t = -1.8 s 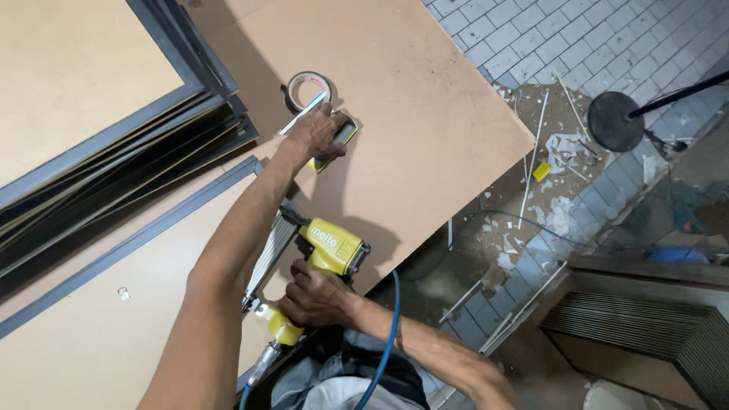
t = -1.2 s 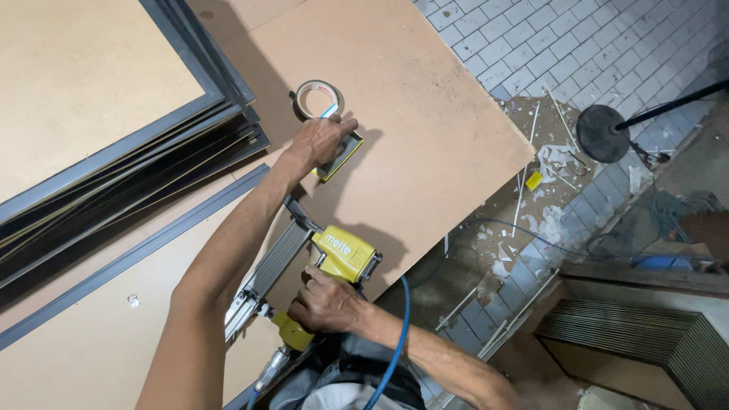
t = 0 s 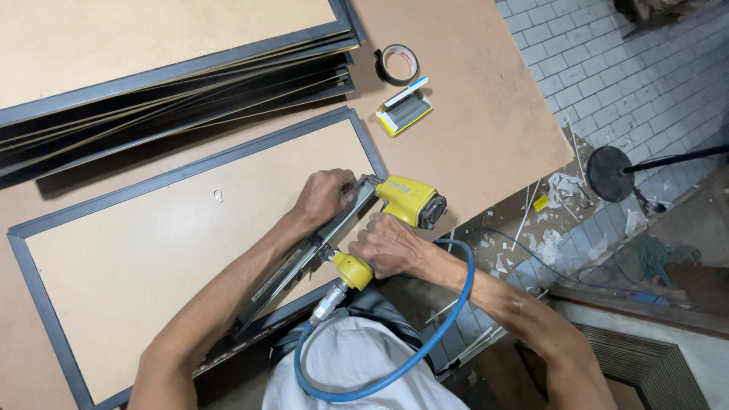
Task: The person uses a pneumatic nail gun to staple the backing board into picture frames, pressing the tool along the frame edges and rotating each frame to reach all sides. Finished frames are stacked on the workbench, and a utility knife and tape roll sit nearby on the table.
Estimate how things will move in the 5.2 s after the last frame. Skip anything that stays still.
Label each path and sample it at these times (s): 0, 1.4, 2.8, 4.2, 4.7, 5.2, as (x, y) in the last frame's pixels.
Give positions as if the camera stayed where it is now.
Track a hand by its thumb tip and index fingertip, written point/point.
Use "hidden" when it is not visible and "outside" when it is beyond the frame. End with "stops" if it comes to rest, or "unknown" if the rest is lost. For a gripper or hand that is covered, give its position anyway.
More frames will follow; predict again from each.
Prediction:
yellow pneumatic nail gun with blue hose: (374, 222) (341, 234) (81, 253) (218, 278) (237, 271) (352, 220)
black picture frame with tan backing: (205, 251) (205, 251) (237, 236) (207, 216) (209, 216) (250, 212)
left hand: (355, 188)/(355, 185) (205, 226)/(250, 217) (90, 331)/(70, 331) (222, 332)/(172, 314) (221, 337)/(161, 314) (277, 306)/(248, 286)
right hand: (369, 261)/(360, 251) (330, 277)/(338, 264) (105, 259)/(98, 249) (239, 281)/(226, 270) (262, 283)/(252, 269) (381, 222)/(372, 212)

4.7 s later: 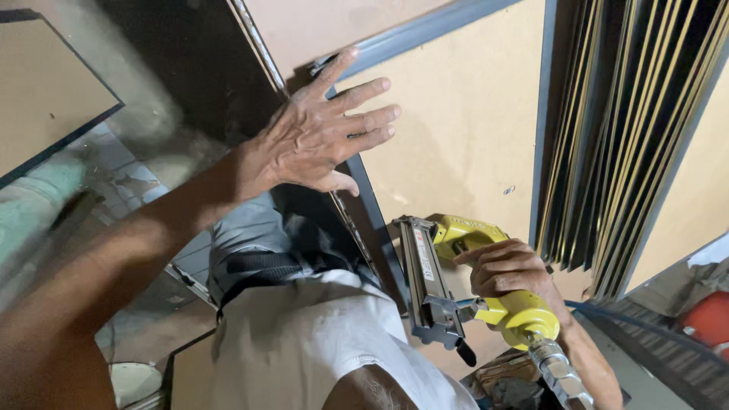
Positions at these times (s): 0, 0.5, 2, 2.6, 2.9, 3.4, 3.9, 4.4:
yellow pneumatic nail gun with blue hose: (473, 273) (471, 327) outside outside (440, 382) (468, 318) (460, 311) (458, 311)
black picture frame with tan backing: (456, 148) (444, 179) (597, 95) (679, 71) (650, 67) stops
black picture frame with tan backing: hidden hidden (508, 276) (508, 276) (508, 276) (463, 214) (461, 217) (456, 214)
left hand: (348, 193)/(389, 134) (376, 246)/(405, 222) (721, 182)/outside (702, 151)/(712, 153) (506, 280)/(560, 269) (407, 269)/(442, 263) (408, 260)/(427, 253) (410, 256)/(430, 247)
right hand: (476, 317)/(486, 302) (484, 370)/(486, 353) outside outside (432, 390)/(441, 395) (485, 303)/(479, 297) (465, 298)/(468, 304) (465, 300)/(465, 299)

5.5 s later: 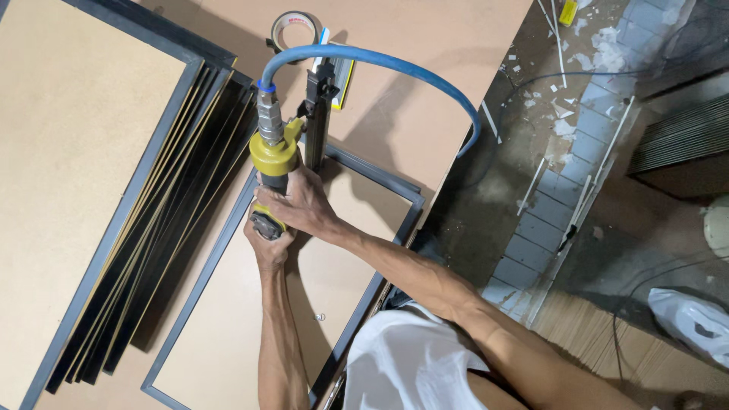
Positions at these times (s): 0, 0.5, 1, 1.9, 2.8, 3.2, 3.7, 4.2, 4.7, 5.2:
yellow pneumatic nail gun with blue hose: (280, 162) (288, 164) (356, 161) (315, 151) (245, 272) (240, 276) (247, 266) (161, 348) (147, 364) (207, 375)
black picture frame with tan backing: (285, 296) (286, 302) (288, 308) (278, 326) (243, 351) (235, 357) (217, 361) (234, 391) (230, 405) outside
left hand: (292, 223)/(279, 192) (307, 224)/(282, 192) (222, 260)/(213, 262) (254, 253)/(246, 259) (216, 295)/(207, 296) (210, 296)/(206, 297) (198, 307)/(174, 308) outside (259, 409)/outside outside
right hand: (257, 193)/(265, 169) (269, 195)/(274, 166) (349, 166)/(358, 162) (317, 157)/(320, 149) (256, 277)/(252, 272) (250, 282)/(248, 275) (264, 274)/(261, 267) (183, 345)/(169, 343) (169, 357)/(157, 361) (227, 373)/(220, 371)

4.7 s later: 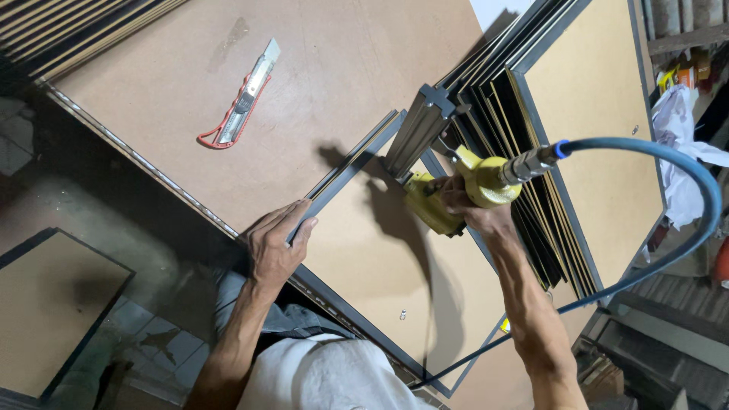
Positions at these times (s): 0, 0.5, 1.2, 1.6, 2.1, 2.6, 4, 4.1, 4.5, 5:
yellow pneumatic nail gun with blue hose: (447, 177) (408, 222) (426, 227) (510, 216) (441, 312) (421, 318) (473, 382) (480, 382) (545, 398) outside
black picture frame with tan backing: (399, 262) (385, 260) (387, 264) (399, 274) (397, 252) (391, 240) (414, 273) (406, 272) (432, 305) (537, 273)
left hand: (312, 218)/(304, 201) (310, 214)/(306, 199) (317, 213)/(308, 191) (328, 301)/(342, 240) (332, 301)/(340, 242) (334, 306)/(344, 245) (377, 349)/(394, 310) (373, 331)/(390, 310) (396, 356)/(407, 344) (537, 240)/(558, 226)
right hand: (441, 198)/(450, 194) (403, 242)/(412, 241) (426, 242)/(432, 242) (499, 225)/(512, 217) (453, 343)/(455, 330) (442, 360)/(443, 339) outside/(494, 401) outside/(490, 399) outside outside

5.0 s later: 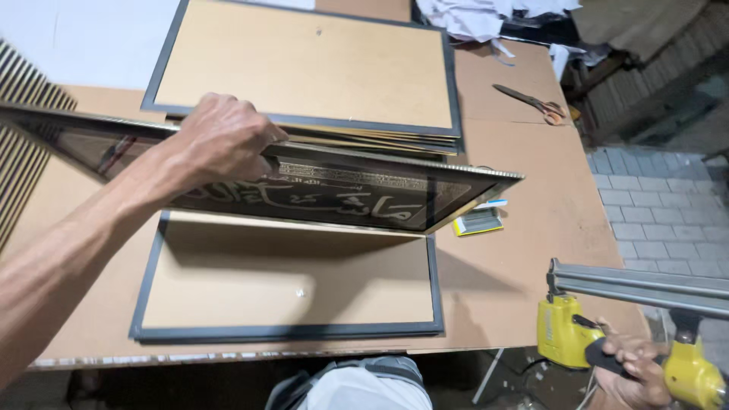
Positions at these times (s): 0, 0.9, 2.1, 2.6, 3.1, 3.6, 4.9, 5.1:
yellow pneumatic nail gun with blue hose: (621, 330) outside (401, 285) (393, 248) (397, 228) (419, 263) (415, 241) (400, 239)
black picture frame with tan backing: (279, 177) (306, 76) (239, 87) stops
black picture frame with tan backing: (290, 276) (290, 276) (291, 260) (298, 263) (290, 271) (287, 268) (257, 290) (260, 288)
left hand: (271, 157)/(278, 134) (311, 148)/(302, 110) (347, 308)/(361, 280) (368, 281)/(371, 252) (363, 258)/(373, 231) (328, 232)/(321, 201) (320, 234)/(306, 224) (325, 229)/(310, 221)
right hand: (633, 357)/(635, 359) outside (376, 278)/(392, 274) (371, 242)/(388, 240) (375, 222)/(391, 220) (390, 268)/(398, 258) (413, 249)/(418, 246) (401, 247)/(404, 247)

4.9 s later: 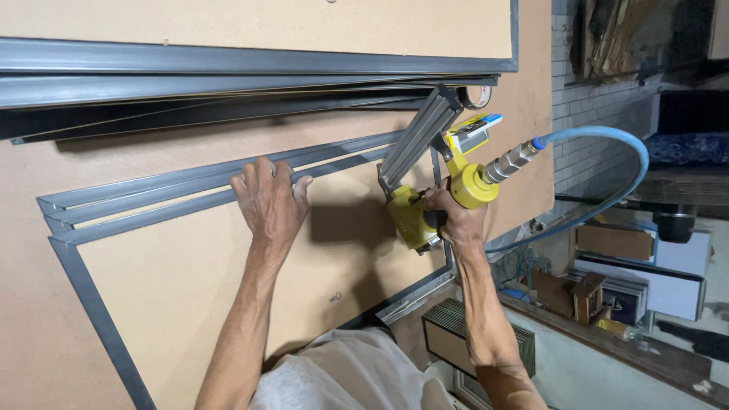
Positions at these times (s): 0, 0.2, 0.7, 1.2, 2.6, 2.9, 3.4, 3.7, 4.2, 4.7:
yellow pneumatic nail gun with blue hose: (435, 184) (427, 190) (327, 213) (321, 215) (163, 197) (191, 240) (206, 275) (207, 279) (299, 122) (338, 223)
black picture frame with tan backing: (268, 279) (271, 279) (254, 287) (233, 283) (197, 356) (198, 361) (187, 373) (189, 373) (230, 358) (223, 344)
left hand: (309, 181)/(285, 171) (315, 175)/(292, 167) (219, 191)/(199, 180) (228, 191)/(208, 182) (153, 344)/(117, 352) (153, 342)/(117, 350) (150, 338)/(111, 349) (150, 338)/(110, 347) (257, 361)/(190, 340) (263, 355)/(194, 330)
right hand: (434, 194)/(441, 192) (430, 200)/(434, 200) (334, 225)/(339, 224) (331, 228)/(335, 224) (197, 220)/(177, 205) (221, 260)/(224, 249) (230, 290)/(232, 283) (231, 297)/(237, 289) (314, 135)/(315, 128) (366, 235)/(359, 225)

